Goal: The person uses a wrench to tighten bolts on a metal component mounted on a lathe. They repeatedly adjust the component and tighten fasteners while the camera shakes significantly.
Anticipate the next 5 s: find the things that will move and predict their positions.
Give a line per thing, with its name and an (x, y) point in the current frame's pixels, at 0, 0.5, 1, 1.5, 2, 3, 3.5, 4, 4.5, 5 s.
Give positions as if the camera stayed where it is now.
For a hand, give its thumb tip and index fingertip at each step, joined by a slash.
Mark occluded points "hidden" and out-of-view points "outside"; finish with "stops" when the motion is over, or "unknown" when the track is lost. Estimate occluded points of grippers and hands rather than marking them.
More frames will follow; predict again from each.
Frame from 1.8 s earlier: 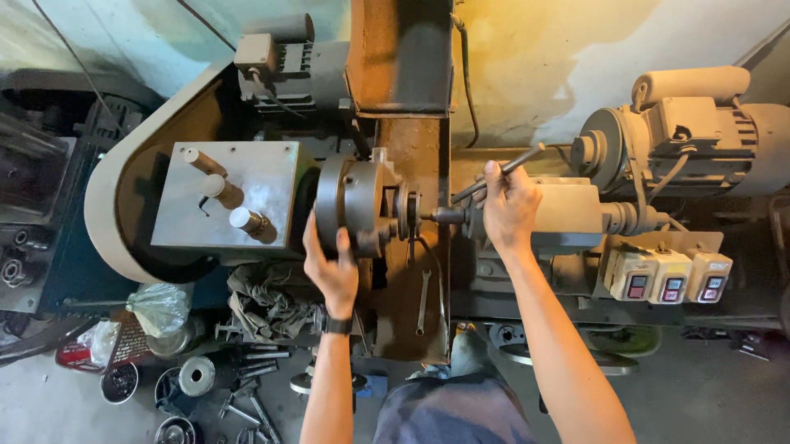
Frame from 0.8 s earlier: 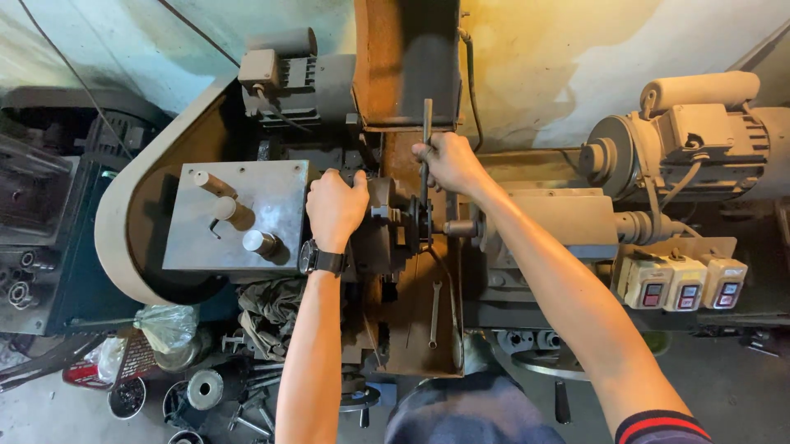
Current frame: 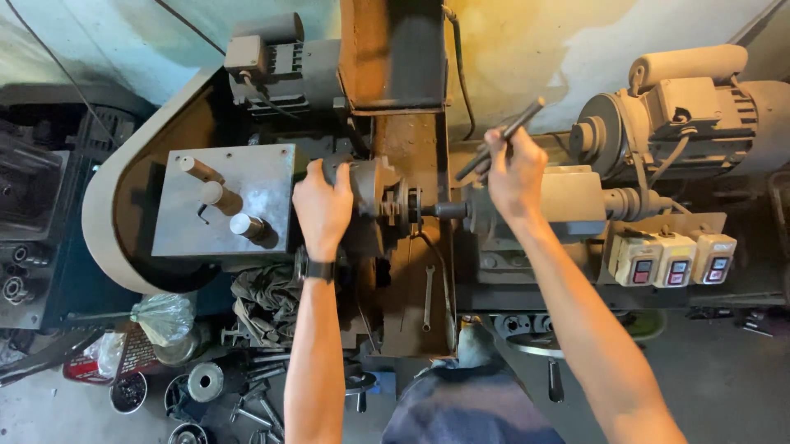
metal rod: (500, 139) (488, 157) (484, 160) (486, 158) (514, 176) (421, 301) (501, 159) (498, 161) (496, 162) (500, 168)
round lathe chuck: (362, 207) (349, 211) (350, 212) (358, 207) (352, 208) (352, 208) (357, 211) (350, 204) (360, 210) (346, 212)
metal handwheel with crank handle: (352, 384) (352, 384) (352, 384) (352, 384) (352, 384) (316, 385) (329, 401) stops
left hand: (348, 168)/(325, 167) (346, 253)/(311, 241) (342, 246)/(311, 232) (347, 161)/(319, 150) (331, 308)/(312, 292) (300, 377)/(293, 392) (342, 174)/(321, 164) (345, 239)/(317, 222) (345, 160)/(318, 149) (345, 308)/(332, 294)
right hand: (488, 131)/(485, 139) (478, 151)/(476, 160) (474, 153)/(472, 160) (478, 148)/(476, 158) (530, 168)/(511, 174) (419, 295)/(408, 302) (495, 150)/(491, 160) (492, 153)/(487, 162) (488, 152)/(484, 162) (499, 157)/(492, 169)

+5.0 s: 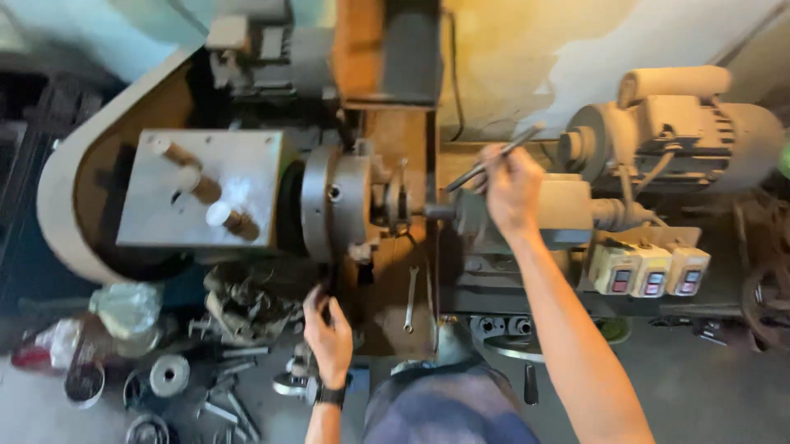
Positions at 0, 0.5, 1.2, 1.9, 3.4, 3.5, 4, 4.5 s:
metal rod: (494, 159) (392, 346) (465, 269) (488, 151) (424, 304) (380, 341) (400, 326) (502, 148)
metal handwheel with crank handle: (300, 387) (292, 381) (298, 377) (343, 380) (343, 380) (287, 387) (298, 385) (338, 397)
left hand: (329, 301)/(315, 287) (292, 372)/(280, 379) (288, 368)/(270, 388) (336, 148)/(315, 148) (267, 380)/(237, 392) (280, 381)/(258, 392) (290, 374)/(279, 383) (339, 258)/(319, 230)
right hand: (494, 147)/(486, 160) (389, 343)/(380, 350) (459, 261)/(447, 268) (478, 146)/(476, 151) (421, 297)/(410, 302) (375, 336)/(367, 341) (393, 321)/(384, 329) (497, 138)/(491, 147)

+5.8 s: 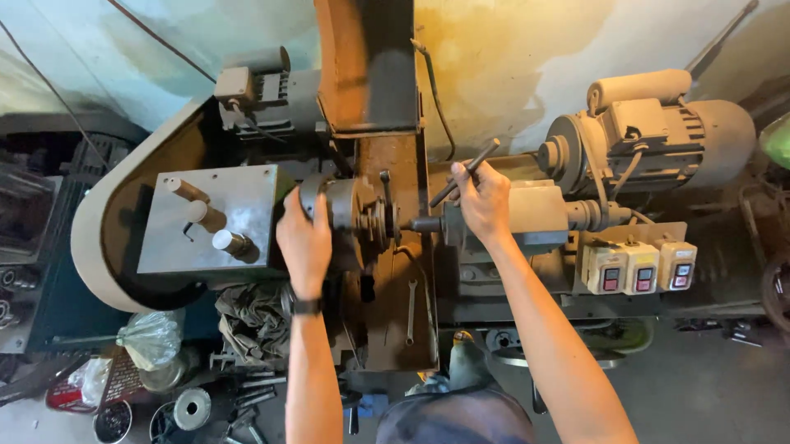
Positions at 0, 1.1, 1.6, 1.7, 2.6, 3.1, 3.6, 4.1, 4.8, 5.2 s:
metal rod: (464, 174) (396, 152) (389, 156) (387, 158) (453, 163) (454, 163) (451, 160) (397, 139) (452, 167) (452, 172)
left hand: (326, 199)/(307, 190) (328, 174)/(312, 185) (333, 170)/(310, 178) (334, 170)/(311, 178) (337, 291)/(312, 278) (321, 237)/(294, 218) (316, 188)/(294, 179) (330, 175)/(312, 188) (327, 268)/(300, 255) (319, 206)/(294, 191)
right hand: (455, 164)/(454, 173) (389, 140)/(397, 155) (378, 148)/(388, 164) (376, 151)/(387, 166) (446, 158)/(445, 161) (445, 156)/(445, 162) (443, 154)/(442, 156) (396, 130)/(395, 135) (444, 166)/(445, 167) (442, 168)/(447, 170)

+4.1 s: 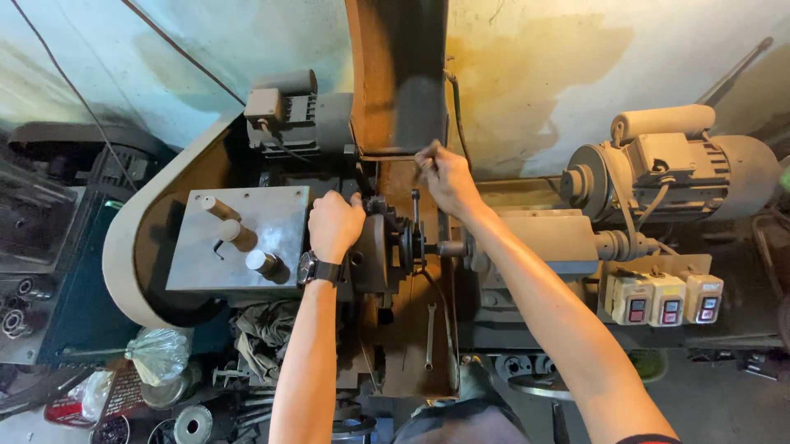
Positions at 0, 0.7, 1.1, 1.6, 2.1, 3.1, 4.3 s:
metal rod: (426, 163) (480, 191) (479, 196) (482, 194) (485, 194) (422, 171) (498, 183)
left hand: (359, 195)/(338, 207) (354, 285)/(328, 271) (351, 224)/(328, 208) (360, 309)/(338, 294) (353, 216)/(333, 199) (359, 197)/(338, 208) (358, 310)/(333, 295)
right hand: (426, 154)/(424, 159) (472, 190)/(473, 191) (470, 192)/(475, 194) (473, 189)/(475, 194) (478, 188)/(478, 192) (411, 155)/(422, 169) (495, 176)/(492, 179)

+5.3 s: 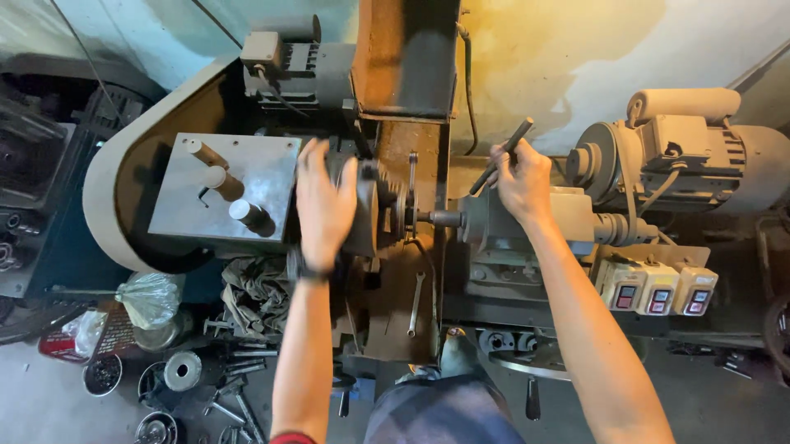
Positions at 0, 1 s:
metal rod: (501, 157) (383, 350)
round lathe chuck: (359, 207) (340, 210)
metal handwheel with crank handle: (339, 381) (297, 389)
left hand: (349, 170)/(321, 148) (284, 377)/(278, 387)
right hand: (497, 146)/(497, 152) (387, 342)/(379, 349)

